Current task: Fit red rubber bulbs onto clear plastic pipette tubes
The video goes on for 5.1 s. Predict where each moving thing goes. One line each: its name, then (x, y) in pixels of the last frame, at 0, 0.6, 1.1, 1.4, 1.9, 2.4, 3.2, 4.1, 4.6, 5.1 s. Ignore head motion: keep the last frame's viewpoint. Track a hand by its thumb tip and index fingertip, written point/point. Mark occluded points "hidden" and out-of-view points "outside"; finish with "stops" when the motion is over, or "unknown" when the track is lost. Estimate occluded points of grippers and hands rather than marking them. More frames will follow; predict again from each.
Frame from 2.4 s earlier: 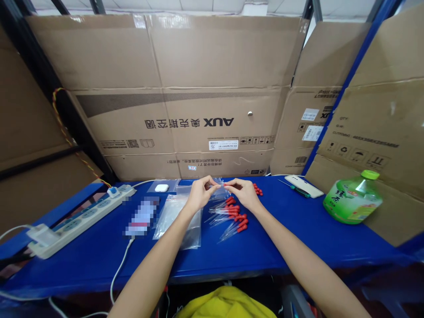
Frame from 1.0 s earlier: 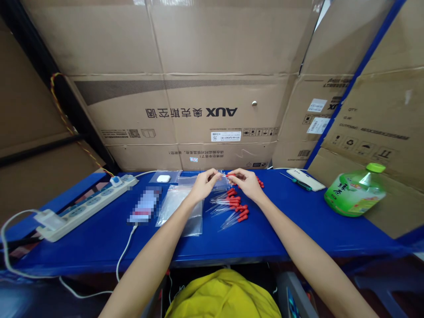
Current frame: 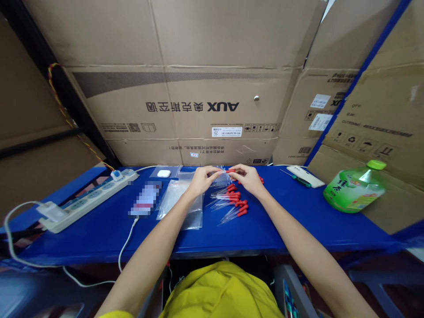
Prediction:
left hand: (222, 173)/(223, 174) (213, 159)/(218, 169) (213, 159)/(219, 169) (211, 159)/(217, 167) (215, 161)/(219, 168) (216, 161)/(220, 169) (204, 162)/(208, 169) (217, 189)/(217, 189) (215, 190)/(219, 190) (218, 190)/(221, 187)
right hand: (229, 174)/(229, 171) (227, 175)/(228, 175) (227, 175)/(228, 175) (227, 174)/(228, 170) (228, 174)/(229, 174) (228, 174)/(229, 174) (232, 176)/(233, 176) (242, 176)/(240, 177) (245, 176)/(245, 174) (244, 174)/(246, 170)

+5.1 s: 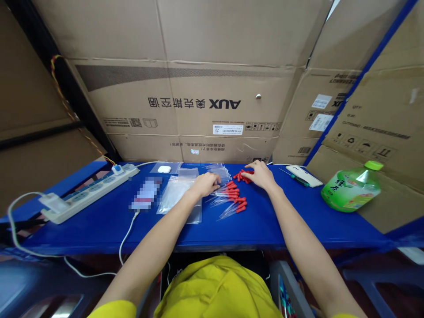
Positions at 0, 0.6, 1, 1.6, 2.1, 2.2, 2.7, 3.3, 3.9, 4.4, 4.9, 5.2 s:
red rubber bulb: hidden (243, 169) (244, 166) (229, 166) (229, 166) (230, 166) (231, 167) (230, 168) stops
left hand: (217, 187)/(220, 184) (215, 185)/(221, 183) (219, 178)/(222, 177) (225, 170)/(226, 175) (225, 169)/(226, 171) (225, 168)/(226, 171) (226, 169)/(227, 170) (225, 170)/(228, 171) (225, 172)/(227, 174) (224, 171)/(225, 173) stops
right hand: (243, 172)/(245, 168) (243, 172)/(244, 172) (245, 169)/(243, 168) (229, 170)/(228, 168) (229, 170)/(230, 168) (229, 169)/(230, 168) (229, 170)/(230, 169) (228, 171)/(230, 170) (228, 174)/(229, 172) (227, 173)/(227, 171) (229, 171)/(229, 169) (229, 173)/(230, 172)

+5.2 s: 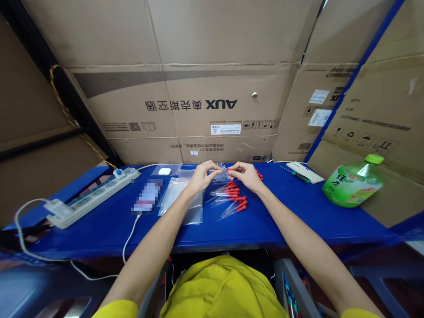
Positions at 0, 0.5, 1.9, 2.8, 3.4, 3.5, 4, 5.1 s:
red rubber bulb: (228, 170) (227, 171) (226, 168) (227, 172) (231, 177) (231, 180) hidden hidden
clear plastic pipette tube: (220, 170) (219, 171) (219, 169) (220, 174) (221, 179) (221, 182) hidden hidden
left hand: (222, 171)/(222, 172) (223, 172)/(222, 173) (224, 169)/(222, 172) (225, 173)/(225, 176) (222, 172)/(221, 181) (220, 173)/(219, 181) (219, 185)/(218, 185) (216, 174)/(221, 171)
right hand: (228, 173)/(229, 172) (227, 174)/(229, 172) (226, 171)/(229, 171) (227, 172)/(229, 172) (229, 177)/(232, 178) (229, 180)/(232, 180) (243, 166)/(245, 170) (257, 162)/(253, 169)

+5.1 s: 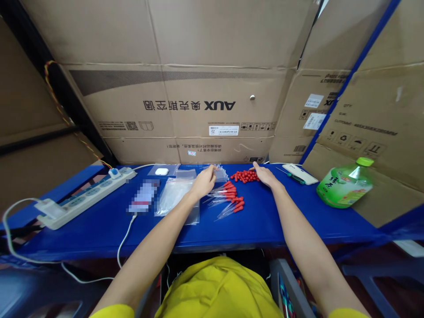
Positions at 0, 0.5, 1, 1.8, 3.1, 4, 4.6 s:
red rubber bulb: (255, 164) (257, 164) (233, 165) (226, 168) stops
left hand: (213, 175)/(218, 171) (215, 171)/(217, 174) (219, 169)/(219, 173) stops
right hand: (254, 163)/(250, 170) (260, 164)/(257, 163) (233, 168)/(230, 166) (226, 170)/(225, 170) (225, 171)/(224, 173) (225, 175)/(222, 176) (226, 171)/(226, 170)

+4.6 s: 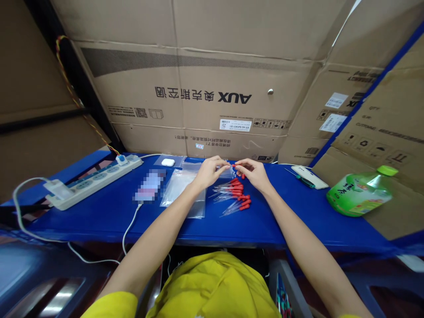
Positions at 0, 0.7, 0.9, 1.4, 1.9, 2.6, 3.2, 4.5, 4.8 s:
left hand: (231, 166)/(232, 167) (231, 167)/(233, 168) (232, 167)/(233, 167) (232, 167)/(233, 167) (232, 169)/(234, 169) (231, 170)/(233, 169) (231, 169)/(231, 168) (222, 178)/(223, 179) (223, 173)/(224, 173)
right hand: (236, 167)/(235, 166) (235, 168)/(236, 168) (235, 168)/(236, 168) (234, 168)/(235, 168) (234, 171)/(234, 170) (233, 171)/(233, 170) (236, 170)/(236, 168) (267, 171)/(260, 166) (263, 172)/(258, 170)

